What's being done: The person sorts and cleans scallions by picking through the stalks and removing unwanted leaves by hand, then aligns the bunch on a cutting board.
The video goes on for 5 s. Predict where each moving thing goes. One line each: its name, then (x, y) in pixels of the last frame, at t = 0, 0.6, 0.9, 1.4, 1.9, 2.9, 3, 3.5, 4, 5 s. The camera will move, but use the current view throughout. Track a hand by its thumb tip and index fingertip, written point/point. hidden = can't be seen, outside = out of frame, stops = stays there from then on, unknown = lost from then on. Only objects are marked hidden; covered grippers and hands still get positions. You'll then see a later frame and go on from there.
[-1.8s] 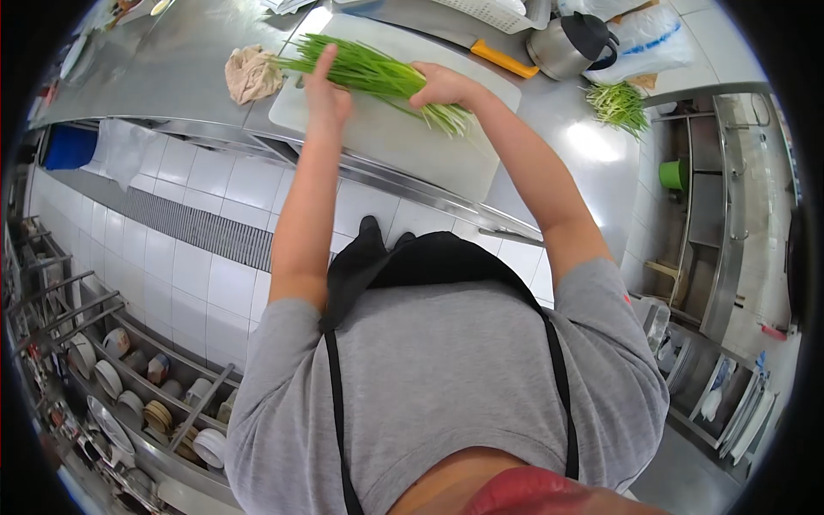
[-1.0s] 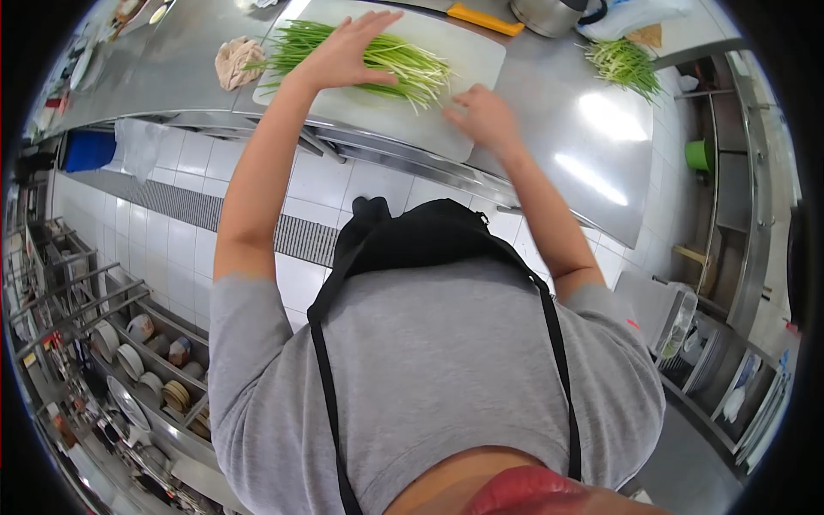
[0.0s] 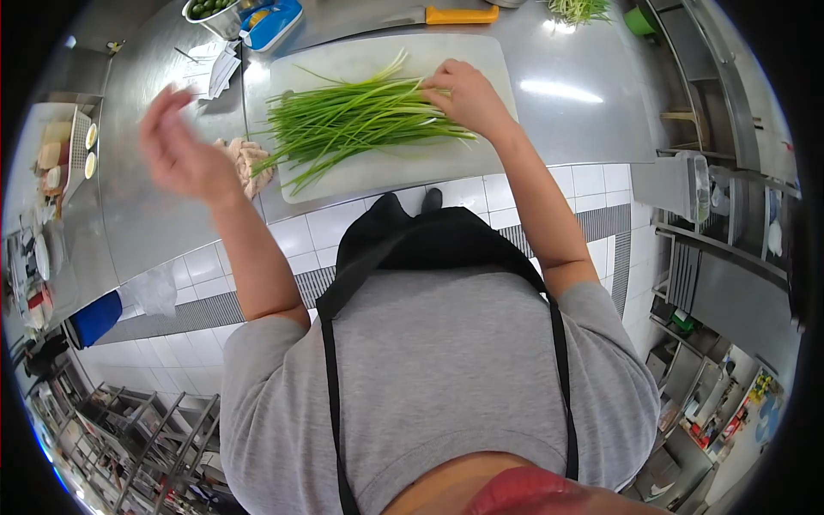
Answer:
bunch of green scallions: (360, 118) (374, 115) (378, 113) (373, 113) (366, 113) (358, 114) (357, 114) (351, 119) (347, 119) (343, 123)
left hand: (174, 104)/(183, 81) (437, 115)/(412, 78) (420, 151)/(444, 74) (414, 125)/(421, 52) (377, 58)/(373, 43) (412, 98)/(406, 94) (409, 98)/(410, 90) (251, 127)/(248, 115) (395, 142)/(403, 69) (406, 142)/(403, 70)
right hand: (429, 91)/(427, 83) (471, 55)/(458, 47) (490, 69)/(473, 56) (479, 76)/(477, 58) (473, 71)/(469, 62) outside (411, 39)/(413, 39) (430, 104)/(426, 94) (417, 121)/(418, 114) (472, 53)/(464, 42)

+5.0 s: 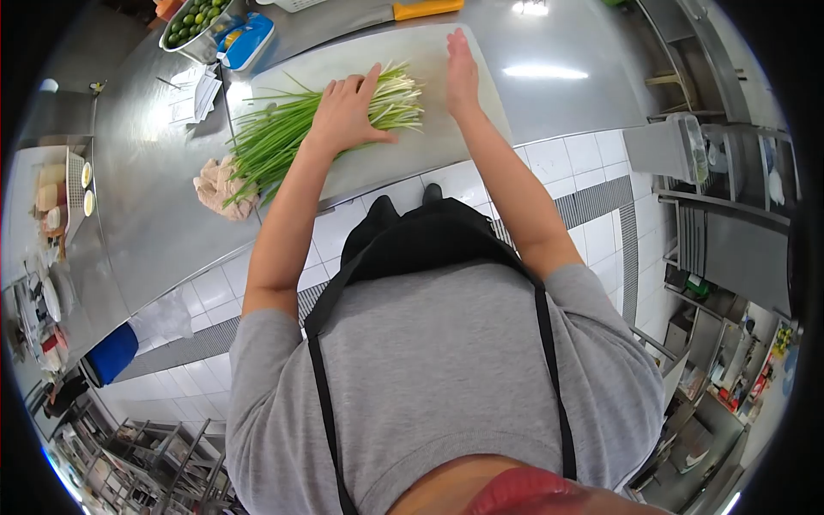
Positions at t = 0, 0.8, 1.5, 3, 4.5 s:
bunch of green scallions: (327, 126) (320, 127) (308, 130) (323, 120) (316, 135)
left hand: (391, 136)/(377, 66) (379, 131)/(368, 74) (363, 139)/(348, 63) (388, 131)/(372, 53) (380, 60)/(383, 25)
right hand: (442, 40)/(433, 32) (478, 64)/(480, 61) (386, 135)/(345, 80) (455, 46)/(446, 35) (410, 19)/(405, 8)

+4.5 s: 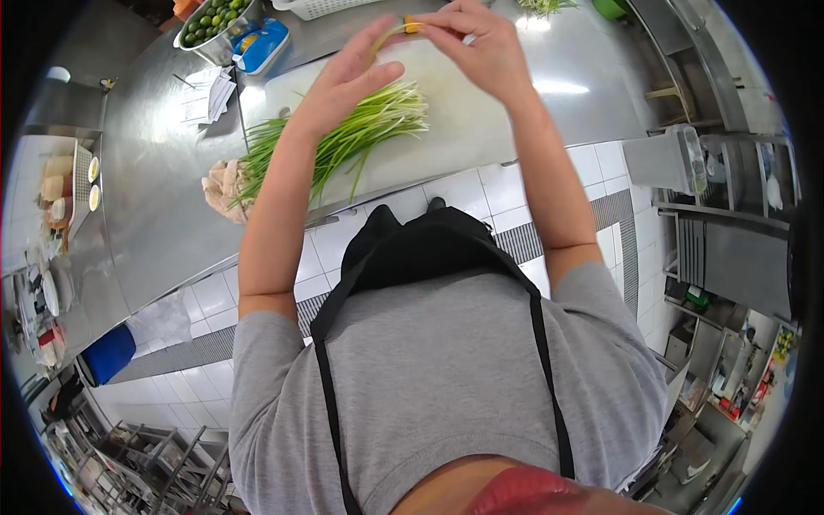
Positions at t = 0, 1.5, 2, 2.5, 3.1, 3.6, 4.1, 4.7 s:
bunch of green scallions: (335, 135) (330, 139) (326, 137) (322, 145) (324, 136) (319, 141) stops
single scallion stalk: hidden hidden (424, 70) (295, 15) hidden hidden hidden hidden
left hand: (399, 66)/(401, 34) (392, 134)/(390, 93) (396, 142)/(384, 79) (350, 7)/outside (362, 126)/(345, 83) (389, 132)/(377, 88) (377, 142)/(361, 94) (373, 143)/(362, 92)
right hand: (428, 29)/(423, 19) (421, 106)/(417, 104) (477, 47)/(480, 46) outside (436, 72)/(430, 61) (393, 87)/(388, 65) (385, 131)/(374, 94) (408, 127)/(409, 123)

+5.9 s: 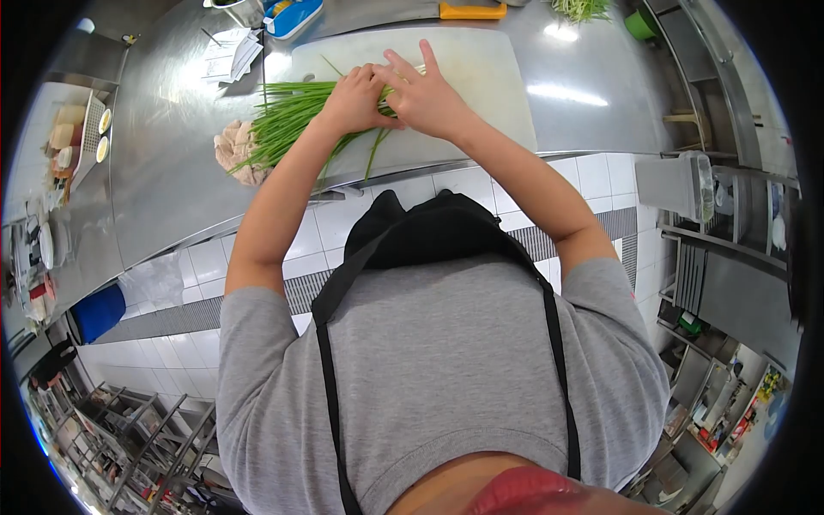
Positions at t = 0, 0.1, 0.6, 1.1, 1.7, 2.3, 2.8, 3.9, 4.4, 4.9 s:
left hand: (394, 124)/(387, 74) (393, 126)/(388, 75) (398, 116)/(392, 71) (397, 119)/(396, 58) (380, 59)/(371, 20) (402, 109)/(392, 56) (404, 116)/(404, 77) (421, 112)/(408, 77) (430, 100)/(410, 78) (414, 96)/(404, 82)
right hand: (402, 105)/(405, 101) (398, 103)/(402, 100) (457, 65)/(459, 54) (443, 64)/(444, 47) (513, 38)/(512, 36) (412, 103)/(411, 50) (419, 116)/(417, 76) (428, 111)/(417, 83) (434, 125)/(438, 64) (418, 116)/(413, 79)

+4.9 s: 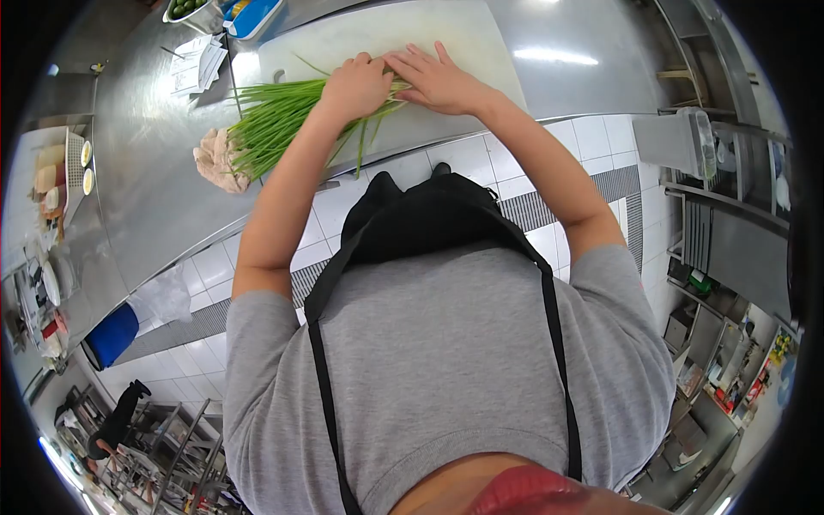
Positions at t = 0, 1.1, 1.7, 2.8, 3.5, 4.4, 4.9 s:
left hand: (391, 77)/(379, 63) (357, 112)/(355, 63) (273, 140)/(271, 87) (398, 99)/(379, 53) (398, 99)/(377, 53) (408, 95)/(378, 60) (408, 99)/(381, 55)
right hand: (398, 98)/(387, 59) (400, 85)/(392, 72) (386, 83)/(381, 79) (428, 22)/(412, 10) (400, 57)/(401, 54) (431, 76)/(427, 69) (428, 79)/(427, 76)

